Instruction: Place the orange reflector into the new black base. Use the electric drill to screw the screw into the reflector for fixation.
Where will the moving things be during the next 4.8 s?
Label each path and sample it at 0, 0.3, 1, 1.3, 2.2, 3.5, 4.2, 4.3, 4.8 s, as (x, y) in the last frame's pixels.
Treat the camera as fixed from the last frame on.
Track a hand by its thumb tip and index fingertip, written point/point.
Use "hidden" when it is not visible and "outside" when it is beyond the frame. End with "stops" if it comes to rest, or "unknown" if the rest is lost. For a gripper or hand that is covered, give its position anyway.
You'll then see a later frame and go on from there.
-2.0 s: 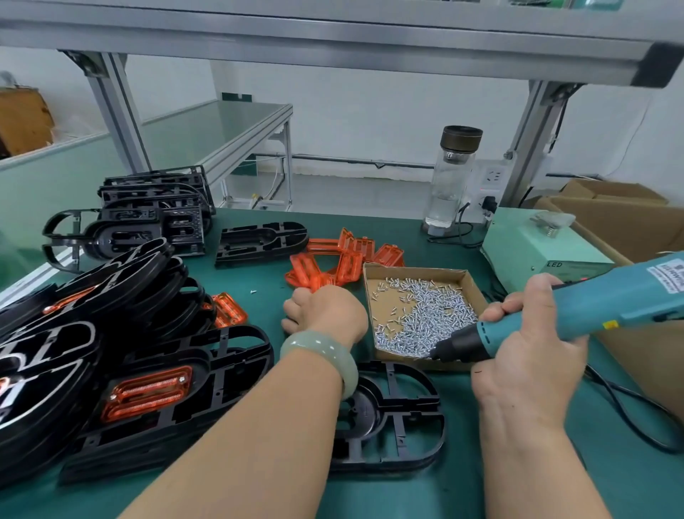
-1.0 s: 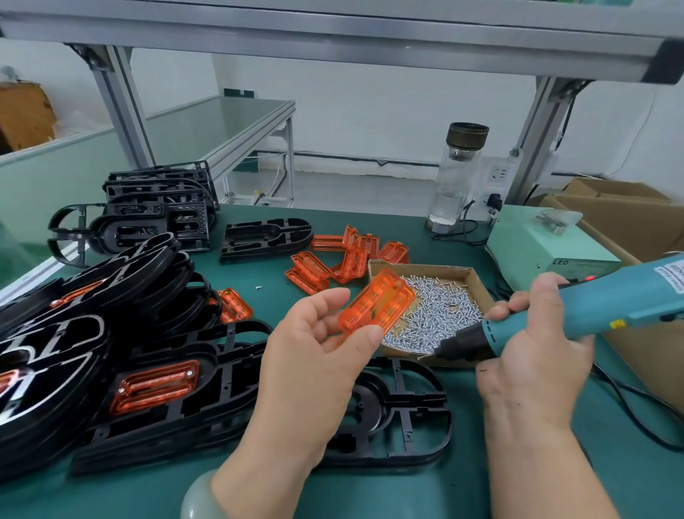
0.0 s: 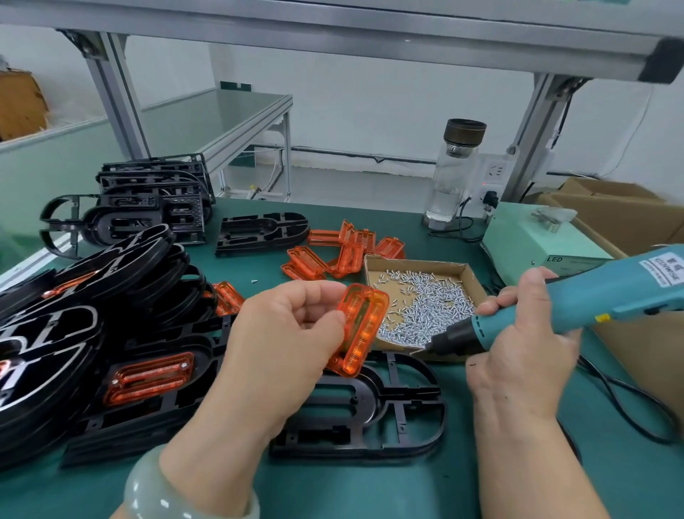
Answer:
teal electric screwdriver: (566, 303) (565, 303) (565, 303) (564, 302) (561, 306) (570, 307) (556, 304) (555, 304) (550, 311)
orange reflector: (356, 327) (352, 352) (335, 402) (338, 392) (363, 411) (370, 405) (352, 409) stops
black plastic base: (355, 407) (355, 407) (355, 407) (357, 406) (380, 415) (382, 412) (377, 415) stops
left hand: (342, 316)/(354, 297) (343, 320)/(370, 301) (315, 362)/(316, 376) (311, 367)/(321, 366) (336, 378)/(340, 389) (358, 397)/(347, 388) (403, 294)/(398, 308) (402, 281)/(389, 299) (344, 331)/(363, 334)
right hand: (533, 267)/(538, 272) (529, 269)/(534, 274) (527, 269)/(532, 273) (527, 266)/(532, 270) (527, 271)/(529, 275) (534, 270)/(540, 279) (515, 269)/(518, 275) (516, 269)/(519, 275) (517, 270)/(520, 283)

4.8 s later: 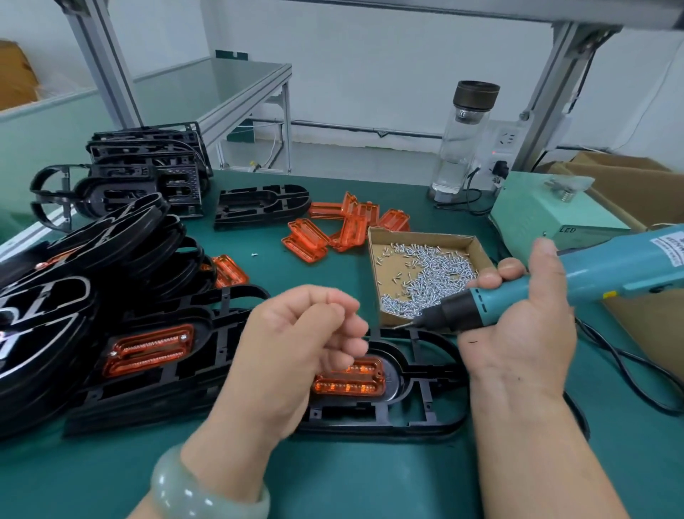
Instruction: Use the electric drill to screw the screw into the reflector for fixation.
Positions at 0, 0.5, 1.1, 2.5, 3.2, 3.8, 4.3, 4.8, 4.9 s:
teal electric screwdriver: (566, 280) (554, 286) (541, 287) (547, 284) (560, 277) (551, 254) (530, 244) (469, 209) (467, 205)
orange reflector: (348, 378) (348, 378) (348, 378) (348, 378) (348, 378) (368, 378) stops
small silver screw: hidden hidden (380, 330) (380, 332) (391, 339) (387, 364) (383, 372) stops
left hand: (348, 301)/(368, 304) (373, 339)/(393, 323) (378, 331)/(390, 344) (379, 339)/(387, 336) (373, 353)/(390, 344) (363, 350)/(362, 357) (364, 350)/(368, 356) (363, 351)/(369, 350) (365, 351)/(370, 351)
right hand: (532, 237)/(534, 251) (530, 242)/(530, 258) (526, 246)/(516, 249) (526, 246)/(519, 245) (535, 240)/(533, 246) (491, 236)/(494, 234) (460, 245)/(464, 232) (378, 269)/(381, 238) (378, 267)/(378, 237)

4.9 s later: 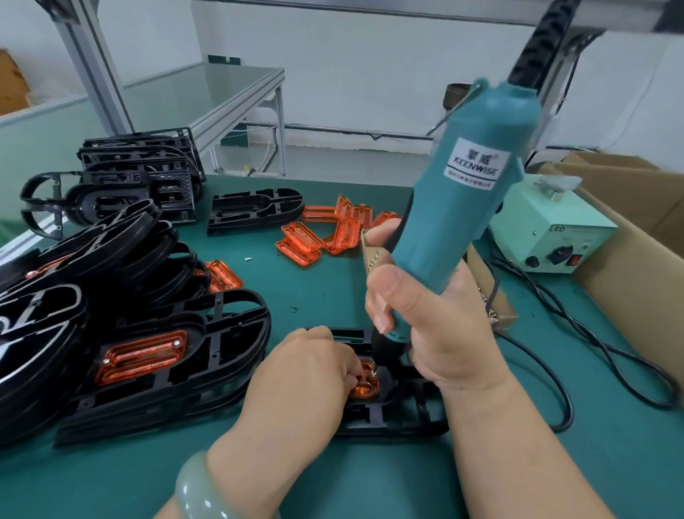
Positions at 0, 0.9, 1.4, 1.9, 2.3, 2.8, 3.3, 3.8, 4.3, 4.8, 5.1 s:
teal electric screwdriver: (453, 207) (480, 223) (538, 233) (552, 241) (553, 241) (549, 242) (548, 245) (545, 256) (525, 284) (516, 290) (509, 291)
left hand: (359, 353)/(364, 352) (358, 353)/(365, 350) (356, 353)/(363, 348) (363, 351)/(362, 355) (396, 278)/(403, 275) (399, 288)/(401, 293) (399, 236)/(417, 242) (362, 325)/(387, 309) (360, 322)/(364, 318) (369, 324)/(369, 309) (365, 323)/(371, 319)
right hand: (368, 269)/(367, 239) (394, 271)/(397, 239) (416, 264)/(426, 233) (476, 241)/(478, 226) (483, 241)/(483, 228) (478, 242)/(479, 229) (477, 241)/(479, 229) (491, 240)/(487, 228) (512, 244)/(505, 245) (515, 250)/(504, 252) (509, 252)/(497, 252)

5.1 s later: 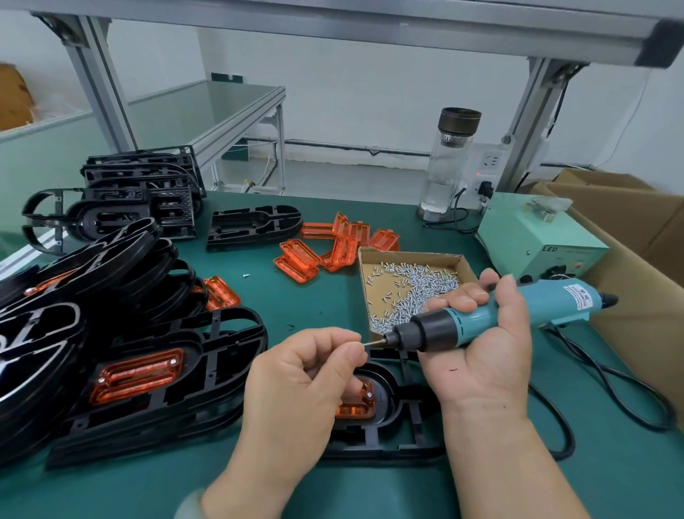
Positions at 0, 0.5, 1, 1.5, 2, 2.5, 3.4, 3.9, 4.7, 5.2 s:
teal electric screwdriver: (502, 312) (502, 313) (501, 311) (510, 313) (519, 306) (516, 306) (517, 306) (519, 300) (510, 306) (536, 298)
left hand: (361, 344)/(367, 340) (366, 344)/(372, 338) (368, 348)/(368, 357) (368, 350)/(371, 347) (358, 362)/(364, 375) (361, 355)/(372, 351) (359, 356)/(373, 366) (362, 357)/(367, 382) (362, 360)/(376, 353) (348, 377)/(362, 313)
right hand: (501, 275)/(490, 274) (501, 275)/(490, 274) (497, 275)/(488, 271) (505, 275)/(497, 273) (508, 271)/(500, 267) (501, 269)/(496, 265) (503, 272)/(496, 266) (494, 273)/(492, 260) (490, 274)/(490, 266) (507, 264)/(511, 270)

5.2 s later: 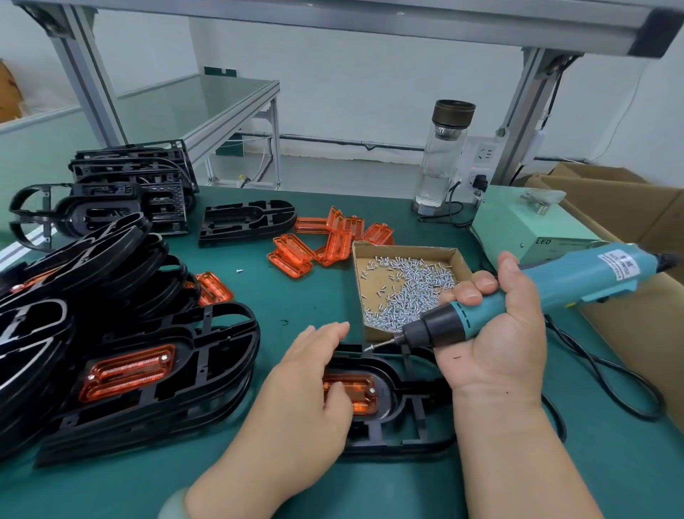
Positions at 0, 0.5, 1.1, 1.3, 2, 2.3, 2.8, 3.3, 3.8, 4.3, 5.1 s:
teal electric screwdriver: (529, 289) (507, 279) (485, 265) (480, 265) (432, 240) (413, 228) (404, 237) (433, 241) (453, 255) (504, 258) (534, 268)
orange reflector: (346, 394) (346, 394) (346, 394) (346, 394) (346, 394) (346, 394) (346, 394) (346, 394) (346, 394) (346, 394) (365, 418)
black plastic base: (371, 403) (391, 412) (391, 416) (390, 417) (384, 418) (386, 418) (386, 418) (385, 418) (387, 418) stops
small silver screw: (371, 391) (371, 391) (371, 391) (371, 391) (371, 391) (371, 391) (371, 391) (371, 391) (371, 391) (371, 391) (383, 411)
small silver screw: (368, 349) (356, 377) (345, 394) (345, 396) (340, 400) (339, 401) (338, 401) (338, 400) (339, 402) (341, 404) hidden
left hand: (341, 371)/(355, 306) (364, 424)/(347, 323) (366, 441)/(359, 334) (366, 439)/(359, 332) (366, 434)/(369, 343) (372, 441)/(375, 376) (371, 434)/(368, 345) (371, 435)/(372, 356) (372, 437)/(374, 347) (380, 433)/(371, 348) (369, 365)/(368, 312)
right hand: (500, 256)/(504, 262) (455, 260)/(463, 253) (417, 269)/(422, 257) (411, 270)/(418, 260) (362, 289)/(346, 247) (336, 283)/(339, 251) (325, 302)/(327, 260) (337, 300)/(349, 263) (364, 298)/(358, 261) (418, 280)/(403, 245) (493, 246)/(487, 235)

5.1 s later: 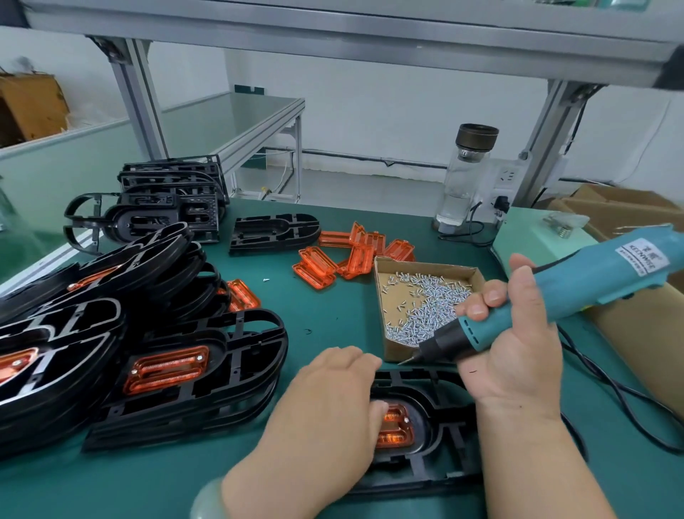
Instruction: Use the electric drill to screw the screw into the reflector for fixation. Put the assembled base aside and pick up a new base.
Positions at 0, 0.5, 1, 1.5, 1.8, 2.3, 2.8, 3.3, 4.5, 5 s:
teal electric screwdriver: (556, 291) (567, 293) (563, 304) (531, 298) (534, 298) (525, 298) (506, 298) (492, 293) (538, 298) (573, 302)
orange reflector: (389, 426) (399, 471) (233, 366) (186, 336) (164, 358) (183, 342) stops
black plastic base: (411, 432) (420, 450) (272, 371) (224, 343) (190, 360) (213, 343) stops
black plastic base: (275, 233) (275, 233) (275, 233) (275, 233) (275, 233) (275, 233) (275, 233) (279, 225) (409, 232) hidden
small silver screw: (406, 421) (419, 446) (289, 350) (239, 331) (204, 342) hidden hidden hidden hidden (202, 339)
left hand: (391, 377)/(391, 325) (408, 401)/(395, 353) (272, 315)/(286, 281) (227, 297)/(246, 280) (197, 294)/(215, 276) (258, 257)/(265, 271) (281, 243)/(280, 244) (264, 264)/(261, 244) (342, 301)/(355, 280) unknown
right hand: (516, 269)/(509, 258) (527, 265)/(527, 262) (541, 268)/(536, 273) (497, 270)/(493, 270) (498, 271)/(494, 270) (490, 274)/(486, 270) (471, 278)/(467, 269) (456, 278)/(453, 272) (498, 272)/(504, 279) (522, 273)/(533, 280)

